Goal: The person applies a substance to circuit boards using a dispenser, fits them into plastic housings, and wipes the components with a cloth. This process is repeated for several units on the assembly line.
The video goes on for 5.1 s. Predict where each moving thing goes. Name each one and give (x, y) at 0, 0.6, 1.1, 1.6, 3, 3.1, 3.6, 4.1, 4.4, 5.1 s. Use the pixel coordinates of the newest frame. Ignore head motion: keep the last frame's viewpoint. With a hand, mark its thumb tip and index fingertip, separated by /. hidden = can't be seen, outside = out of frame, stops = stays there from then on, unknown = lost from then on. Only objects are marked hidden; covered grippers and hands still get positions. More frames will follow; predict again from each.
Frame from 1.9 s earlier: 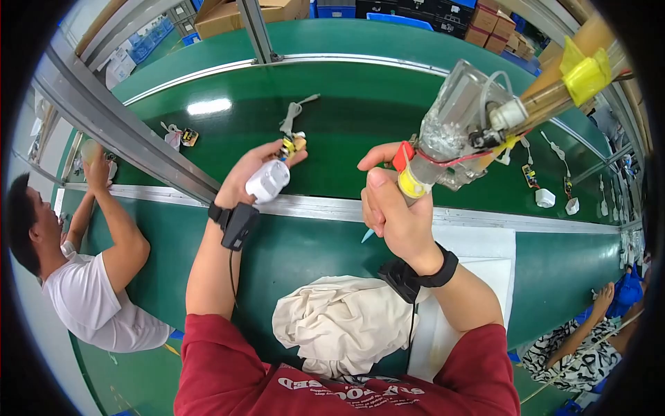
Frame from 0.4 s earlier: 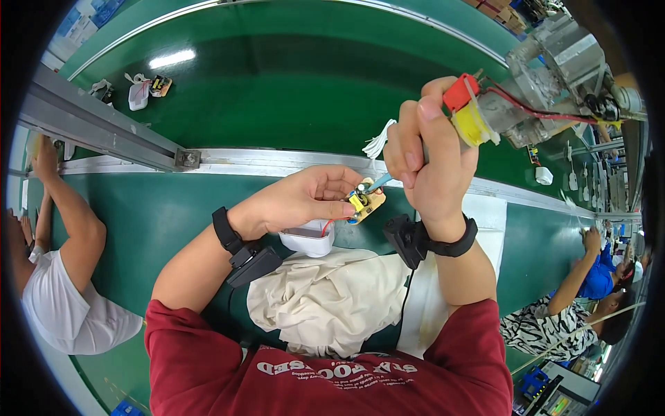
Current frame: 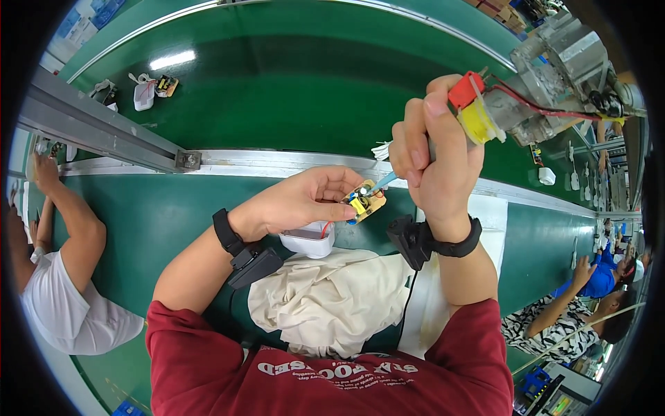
glue dispenser with red trigger and blue nozzle: (501, 110) (502, 128) (472, 118) (450, 123) (468, 115) (482, 111) (472, 101) (478, 105) (478, 105) (489, 99)
circuit board with white housing and cable: (364, 201) (348, 179) (339, 72) (494, 129) stops
circuit board with white housing and cable: (166, 86) (166, 86) (166, 86) (177, 82) (300, 162) (317, 189) (362, 185) (368, 181) stops
left hand: (356, 213)/(370, 193) (342, 197)/(363, 169) (351, 84)/(347, 58) (200, 74)/(200, 65) (284, 125)/(300, 129) (310, 144)/(321, 143) (359, 195)/(366, 178) (369, 193)/(376, 176) stops
right hand: (437, 97)/(428, 100) (444, 108)/(417, 84) (408, 105)/(387, 86) (386, 116)/(365, 103) (404, 107)/(381, 97) (415, 100)/(392, 91) (413, 90)/(401, 90) (416, 97)/(413, 102) (421, 96)/(418, 103) (440, 86)/(417, 69)

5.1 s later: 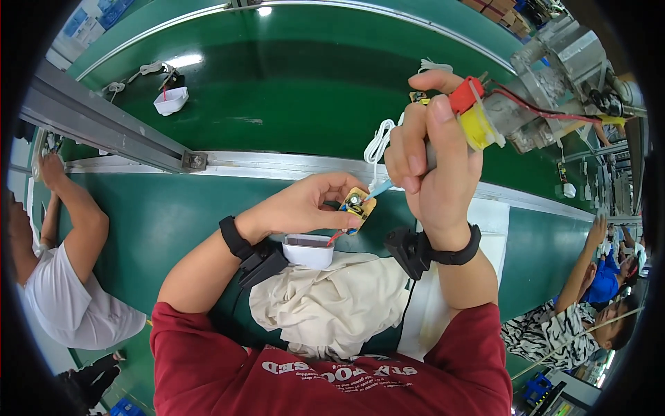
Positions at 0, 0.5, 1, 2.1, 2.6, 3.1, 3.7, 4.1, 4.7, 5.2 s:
glue dispenser with red trigger and blue nozzle: (499, 114) (475, 129) (469, 128) (462, 121) (467, 120) (503, 102) (482, 113) (481, 118) (507, 108) (485, 124)
circuit board with white housing and cable: (356, 209) (348, 105) (519, 158) stops
circuit board with white housing and cable: (173, 83) (173, 83) (173, 83) (235, 63) (225, 124) (359, 202) (355, 208) (355, 210) (350, 212) (315, 114)
left hand: (360, 221)/(369, 199) (352, 107)/(361, 82) (269, 70)/(261, 48) (242, 60)/(243, 60) (226, 94)/(257, 95) (360, 206)/(367, 190) (361, 220)/(374, 198) (361, 221)/(374, 201) (357, 222)/(375, 197) (321, 130)/(343, 77)
right hand: (441, 98)/(415, 80) (412, 116)/(388, 99) (398, 118)/(377, 101) (392, 115)/(372, 102) (391, 111)/(371, 100) (433, 81)/(410, 74) (406, 103)/(402, 106) (404, 107)/(407, 115) (439, 92)/(404, 65) (414, 110)/(386, 81)

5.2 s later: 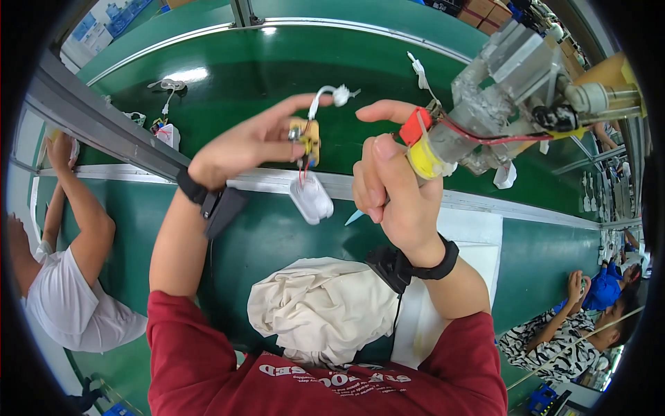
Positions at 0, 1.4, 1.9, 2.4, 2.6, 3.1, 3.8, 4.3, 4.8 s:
glue dispenser with red trigger and blue nozzle: (445, 146) (426, 158) (430, 159) (433, 159) (440, 157) (467, 138) (447, 148) (449, 145) (458, 147)
circuit board with white housing and cable: (304, 141) (481, 164) stops
circuit board with white housing and cable: (159, 127) (178, 120) (230, 116) (252, 127) (267, 171) (346, 228) (334, 226) (335, 225) (341, 228)
left hand: (310, 153)/(331, 106) (208, 122)/(210, 97) (235, 112)/(223, 103) (250, 119)/(252, 112) (267, 154)/(279, 141) (348, 241)/(362, 207) (345, 244)/(365, 207) stops
right hand: (384, 138)/(363, 114) (360, 157)/(344, 145) (363, 158)/(347, 147) (368, 155)/(352, 147) (375, 154)/(359, 145) (410, 129)/(390, 121) (386, 144)/(381, 145) (386, 142)/(387, 147) (398, 143)/(388, 135)

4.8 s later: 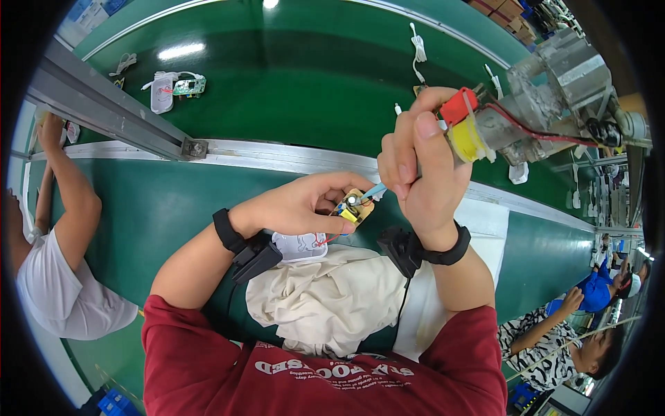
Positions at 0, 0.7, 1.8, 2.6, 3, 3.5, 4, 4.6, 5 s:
glue dispenser with red trigger and blue nozzle: (492, 127) (487, 148) (456, 150) (467, 134) (502, 116) (480, 108) (464, 92) (484, 91) (436, 117)
circuit board with white housing and cable: (353, 208) (330, 162) (364, 81) stops
circuit board with white housing and cable: (188, 87) (188, 87) (222, 85) (290, 164) (343, 211) (331, 210) (312, 204) (312, 204) (270, 143)
left hand: (352, 229)/(377, 189) (327, 175)/(347, 142) (228, 90)/(213, 74) (274, 127)/(303, 140) (347, 214)/(355, 192) (339, 216)/(351, 194) (328, 215)/(341, 191) (326, 219)/(340, 192) (282, 141)/(308, 117)
right hand: (428, 114)/(414, 105) (425, 133)/(401, 115) (376, 140)/(361, 126) (387, 119)/(369, 104) (426, 92)/(400, 80) (400, 94)/(393, 96) (380, 81)/(372, 88) (400, 73)/(377, 62) (345, 98)/(324, 85)

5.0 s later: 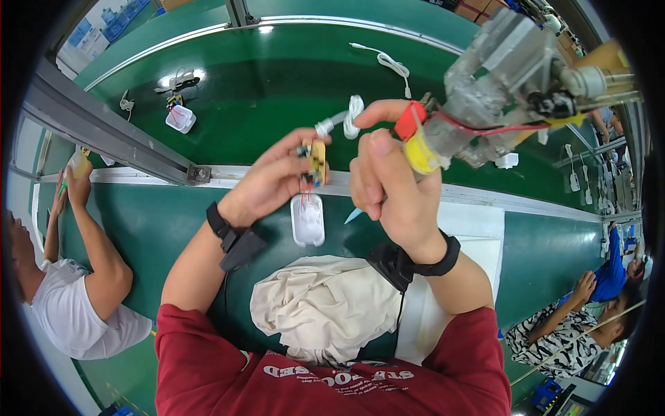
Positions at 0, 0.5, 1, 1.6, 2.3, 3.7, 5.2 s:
glue dispenser with red trigger and blue nozzle: (441, 139) (455, 142) (447, 151) (444, 151) (476, 137) (465, 132) (452, 139)
circuit board with white housing and cable: (313, 163) (352, 102) stops
circuit board with white housing and cable: (175, 102) (175, 102) (190, 97) (244, 117) (359, 204) (371, 217) (363, 110)
left hand: (313, 162)/(331, 141) (331, 106)/(321, 83) (216, 108)/(204, 87) (243, 115)/(224, 103) (338, 197)/(344, 183) (363, 225)/(375, 201) (352, 113)/(357, 86)
right hand: (382, 130)/(362, 119) (398, 135)/(381, 125) (387, 147)/(372, 139) (385, 147)/(370, 139) (419, 129)/(399, 126) (409, 126)/(408, 128) (398, 131)/(381, 123)

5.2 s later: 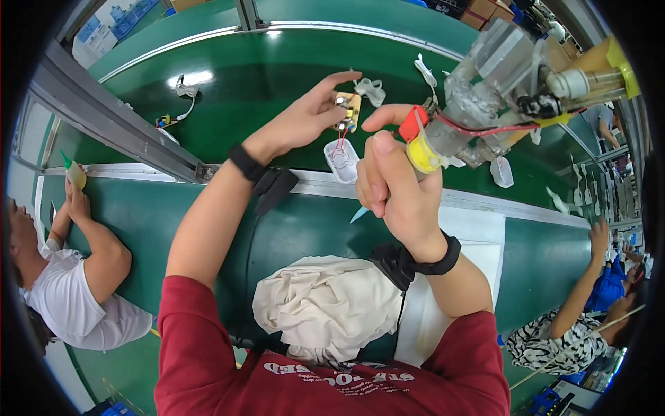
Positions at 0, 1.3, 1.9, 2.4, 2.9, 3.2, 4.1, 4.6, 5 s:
glue dispenser with red trigger and blue nozzle: (442, 141) (434, 142) (427, 138) (424, 142) (421, 143) (419, 144) (452, 126) (442, 117) (434, 121)
circuit board with white housing and cable: (163, 122) (163, 122) (163, 122) (163, 122) (163, 122) (163, 122) (322, 188) (341, 201) (338, 201)
left hand: (350, 113)/(358, 87) (315, 175)/(318, 160) (313, 178)/(317, 164) unknown
right hand: (383, 133)/(368, 125) (373, 138)/(361, 133) (367, 136)/(354, 134) (366, 141)/(352, 138) unknown

